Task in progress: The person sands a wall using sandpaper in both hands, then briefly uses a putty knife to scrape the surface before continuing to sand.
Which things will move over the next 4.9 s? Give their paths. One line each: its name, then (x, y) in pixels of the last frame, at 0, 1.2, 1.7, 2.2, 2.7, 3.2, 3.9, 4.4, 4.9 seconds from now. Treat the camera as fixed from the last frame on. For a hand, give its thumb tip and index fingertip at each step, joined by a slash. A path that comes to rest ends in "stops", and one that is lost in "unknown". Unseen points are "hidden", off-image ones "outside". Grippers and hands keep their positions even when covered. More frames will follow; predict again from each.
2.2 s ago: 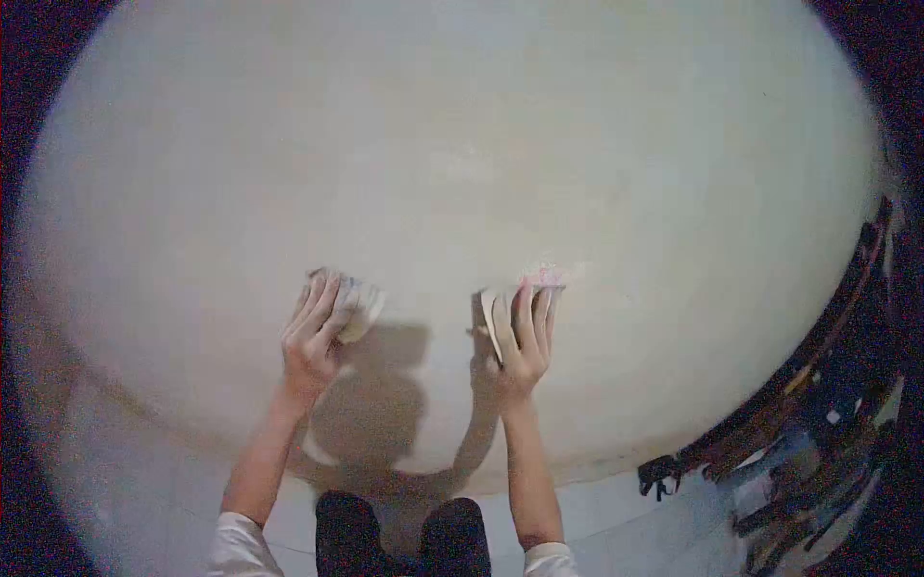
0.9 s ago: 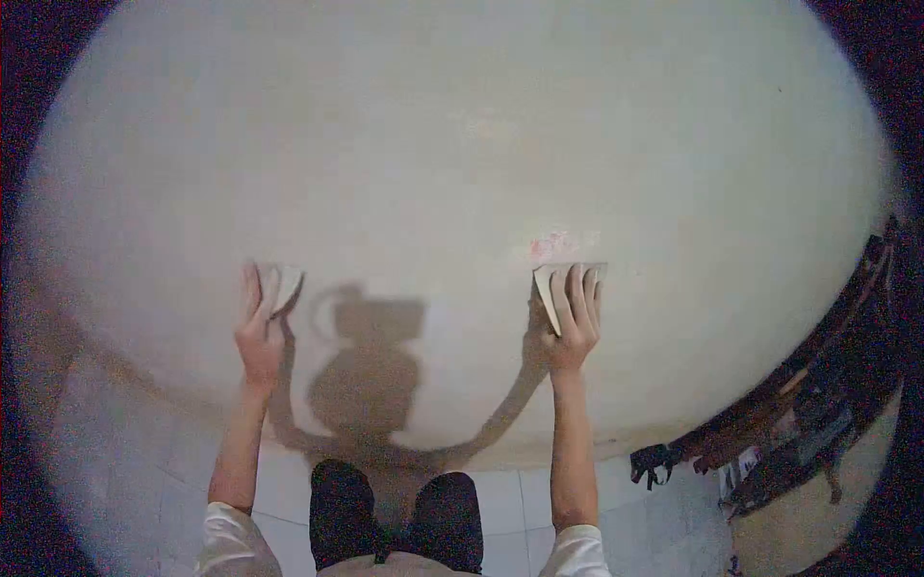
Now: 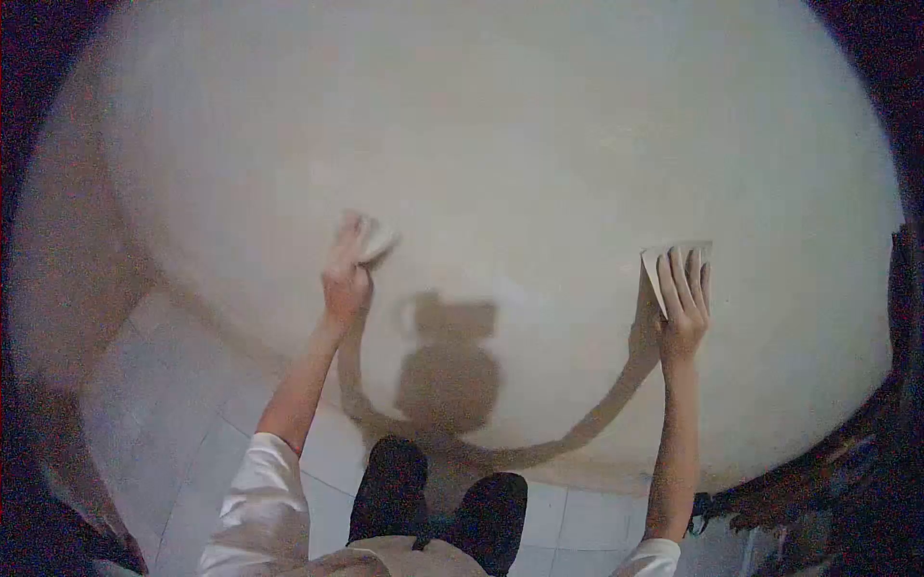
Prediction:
folded sandpaper sheet: (368, 239) (393, 261) (381, 242) (221, 250) (100, 274) (61, 280) (35, 247) (83, 170) (116, 148)
folded sandpaper sheet: (676, 276) (616, 301) (698, 312) (462, 345) (132, 331) (62, 351) hidden (93, 159) (143, 79)
left hand: (381, 255)/(382, 228) (378, 279)/(384, 242) (356, 263)/(378, 220) (211, 282)/(218, 232) (105, 298)/(92, 264) (63, 295)/(59, 273) (36, 261)/(33, 239) (81, 187)/(84, 161) (115, 165)/(115, 136)
right hand: (659, 285)/(663, 256) (601, 318)/(603, 285) (659, 319)/(680, 271) (426, 365)/(424, 303) (150, 359)/(119, 298) (71, 369)/(53, 325) unknown

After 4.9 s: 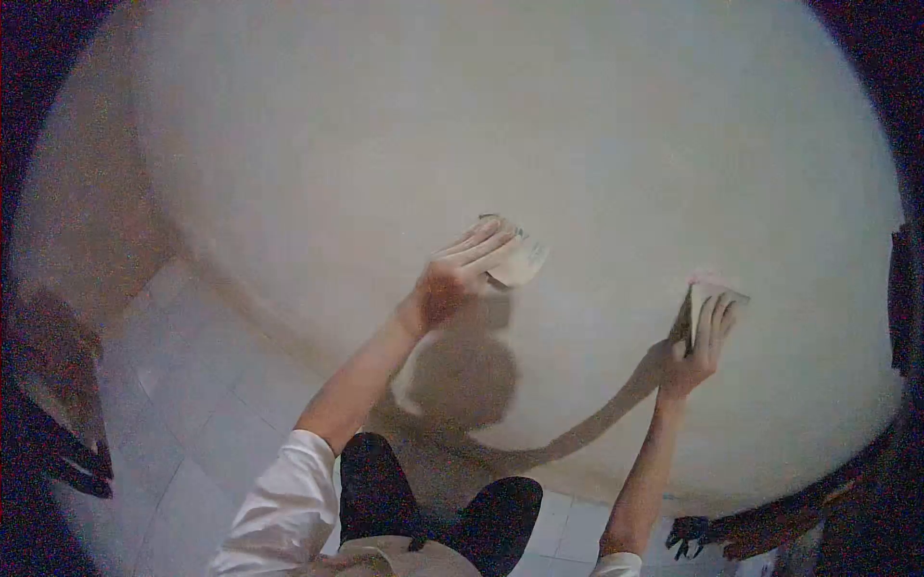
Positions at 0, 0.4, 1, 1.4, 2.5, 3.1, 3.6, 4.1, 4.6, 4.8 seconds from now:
folded sandpaper sheet: (510, 252) (452, 211) (390, 218) (424, 205) (370, 197) (299, 232) (237, 240) (401, 270) (409, 323) (335, 422)
folded sandpaper sheet: (713, 313) (691, 294) (638, 293) (652, 295) (687, 289) (634, 332) (641, 364) (699, 354) (714, 432) (764, 502)
left hand: (495, 268)/(518, 240) (430, 232)/(453, 197) (381, 233)/(390, 211) (416, 219)/(415, 199) (376, 213)/(378, 193) (307, 257)/(311, 232) (268, 253)/(270, 230) (390, 295)/(406, 265) (379, 364)/(408, 336) (327, 443)/(358, 416)
right hand: (684, 326)/(695, 292) (677, 311)/(684, 283) (625, 302)/(631, 279) (633, 306)/(647, 279) (665, 300)/(684, 273) (606, 345)/(617, 316) (622, 376)/(639, 344) (670, 370)/(687, 346) (691, 455)/(709, 431) (726, 518)/(760, 486)

